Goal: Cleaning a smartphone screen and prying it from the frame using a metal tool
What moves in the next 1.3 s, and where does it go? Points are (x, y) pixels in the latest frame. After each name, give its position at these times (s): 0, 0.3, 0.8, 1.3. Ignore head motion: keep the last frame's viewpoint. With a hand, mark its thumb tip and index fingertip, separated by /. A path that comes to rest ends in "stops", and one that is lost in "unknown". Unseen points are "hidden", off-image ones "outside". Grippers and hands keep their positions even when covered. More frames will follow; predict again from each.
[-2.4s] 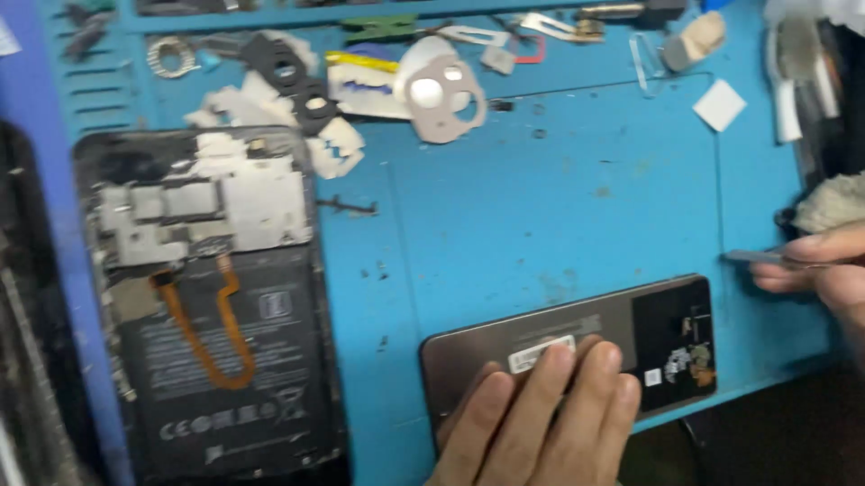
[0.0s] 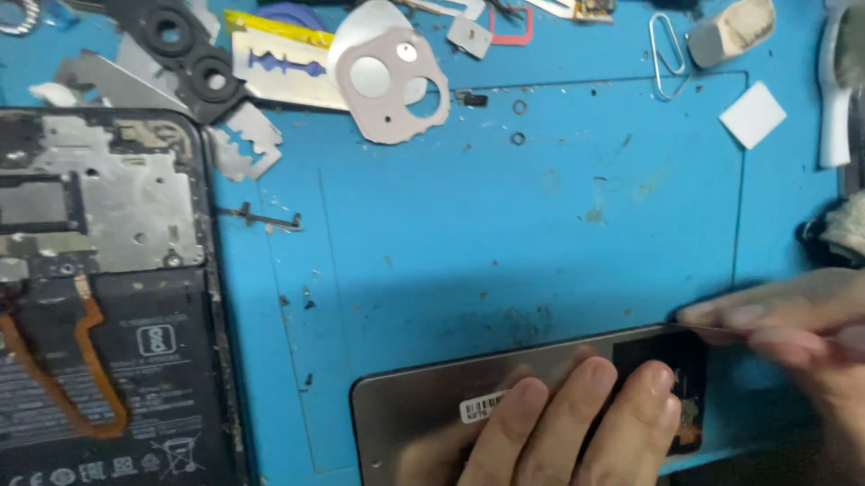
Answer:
metal pry tool with flat blade: (752, 335) (747, 332) (752, 322) (773, 327)
right hand: (789, 327)/(739, 331) (779, 323)/(746, 319) (588, 438)/(592, 360) (823, 320)/(765, 321)

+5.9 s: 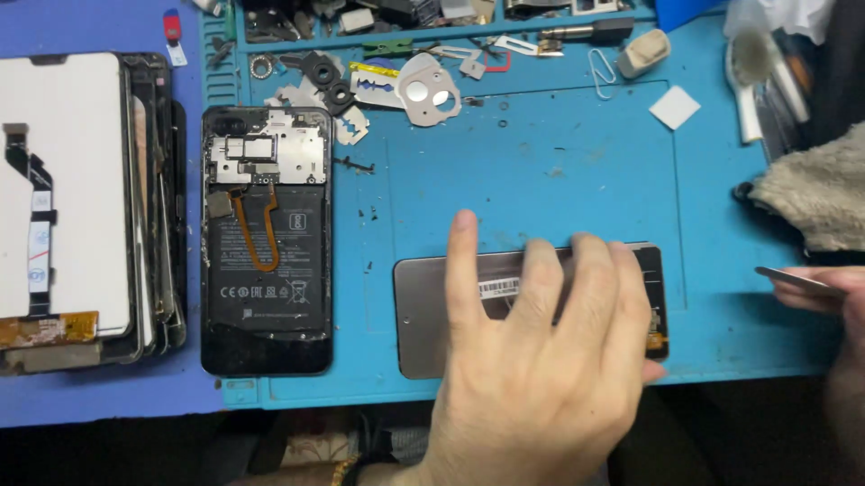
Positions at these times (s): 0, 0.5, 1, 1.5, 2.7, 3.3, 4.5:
phone display panel with shiny metal back: (530, 311) (551, 327) (553, 341) (617, 412) (517, 383) (524, 381) (508, 372)
metal pry tool with flat blade: (831, 289) (849, 291) (852, 286) (851, 261) (725, 307) (674, 311) (711, 309)
left hand: (645, 305)/(611, 252) (694, 359)/(616, 252) (705, 379)/(692, 287) (814, 469)/outside (549, 388)/(571, 351) (555, 390)/(584, 346) (548, 366)/(557, 329)
right hand: (861, 285)/(794, 278) outside/(838, 271) outside/(844, 268) outside/(837, 248) (758, 325)/(736, 289) (713, 292)/(680, 297) (744, 308)/(687, 305)

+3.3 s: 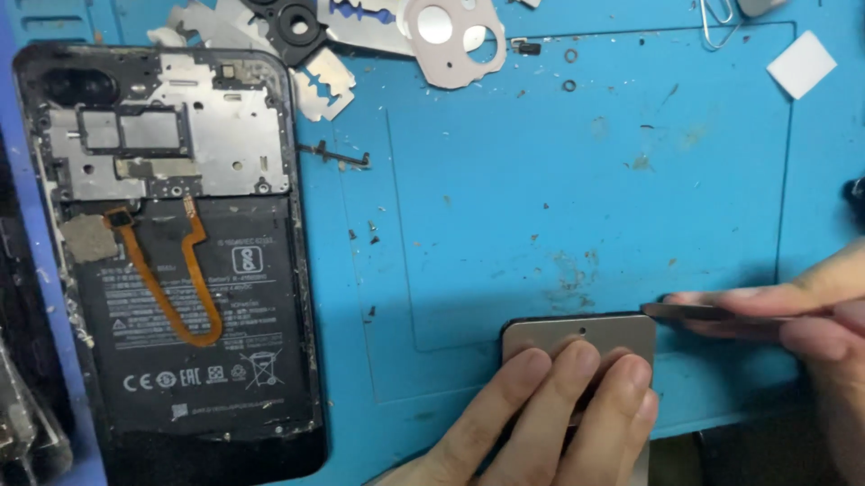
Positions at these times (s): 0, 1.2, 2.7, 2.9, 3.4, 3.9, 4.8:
phone display panel with shiny metal back: (574, 432) (570, 440) (568, 451) (559, 452) (562, 461) (557, 462) (566, 466)
metal pry tool with flat blade: (733, 316) (753, 300) (633, 298) (619, 295) (616, 300) (616, 305) (632, 314)
left hand: (612, 437)/(665, 396) (631, 439)/(644, 388) (615, 451)/(631, 382) (607, 459)/(622, 373) (604, 468)/(623, 389) (598, 464)/(622, 385) (612, 468)/(636, 393)
right hand: (795, 301)/(733, 295) (795, 302)/(723, 295) (709, 322)/(704, 279) (677, 286)/(625, 291) (658, 282)/(627, 289) (664, 287)/(629, 291) (655, 292)/(625, 307)

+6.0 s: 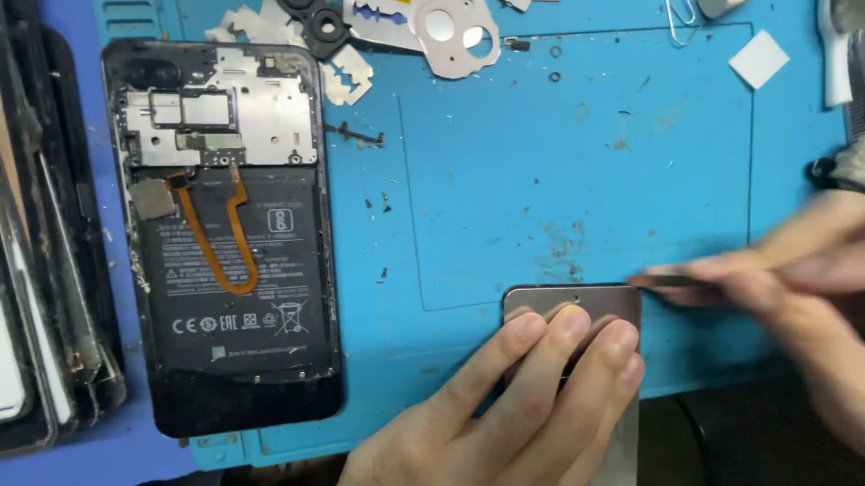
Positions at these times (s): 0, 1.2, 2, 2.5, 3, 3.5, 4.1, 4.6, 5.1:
phone display panel with shiny metal back: (572, 405) hidden (574, 310) (530, 334) (519, 330) (526, 339) (535, 331) (531, 332) (522, 340)
metal pry tool with flat blade: (705, 283) (808, 270) (848, 264) (790, 275) (786, 281) (769, 291) (788, 263) (767, 266) (765, 268)
right hand: (755, 287)/(702, 292) outside outside (807, 268)/(769, 252) (840, 317)/(851, 285) (792, 284)/(748, 287) (798, 265)/(851, 274) (783, 270)/(810, 285) (783, 276)/(828, 272)

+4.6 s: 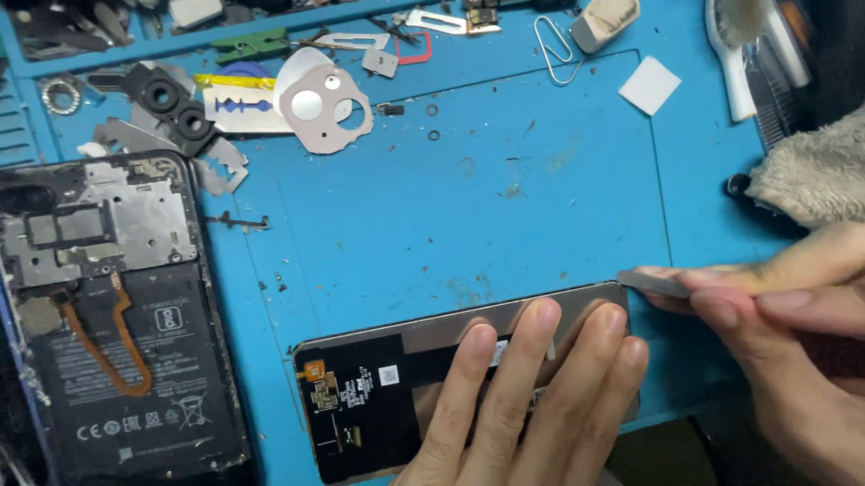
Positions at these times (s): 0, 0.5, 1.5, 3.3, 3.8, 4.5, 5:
phone display panel with shiny metal back: (468, 383) (464, 388) (468, 382) (467, 376) (469, 376) (486, 383) (488, 394)
metal pry tool with flat blade: (699, 294) (694, 299) (682, 300) hidden hidden (756, 288) (757, 279)
left hand: (619, 416)/(643, 339) (626, 398)/(645, 333) (622, 412)/(652, 338) (611, 405)/(641, 333) (617, 406)/(646, 335) (672, 460)/(684, 376) (587, 466)/(469, 332)
right hand: (715, 297)/(741, 314) (715, 305)/(753, 302) (705, 299)/(718, 301) unknown

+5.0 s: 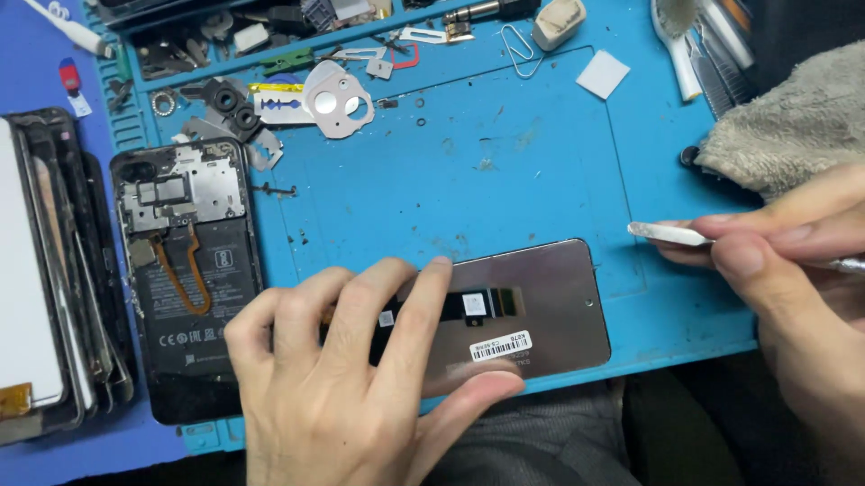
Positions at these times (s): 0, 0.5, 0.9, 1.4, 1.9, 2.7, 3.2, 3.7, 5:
phone display panel with shiny metal back: (457, 327) (473, 348) (459, 336) (459, 338) (465, 343) (474, 351) (462, 339) (465, 345) (467, 343)
metal pry tool with flat blade: (708, 240) (733, 223) (715, 231) (689, 227) (746, 273) (707, 245) (695, 241) (716, 256) (689, 246)
left hand: (519, 367)/(435, 267) (537, 371)/(437, 316) (529, 387)/(439, 282) (564, 327)/(551, 282) unknown
right hand: (730, 228)/(752, 238) (747, 211)/(765, 220) (725, 218)/(768, 209) (706, 207)/(717, 189) (737, 257)/(721, 257) (724, 227)/(703, 237) (713, 237)/(692, 240) (721, 250)/(699, 253) (689, 230)/(680, 241)

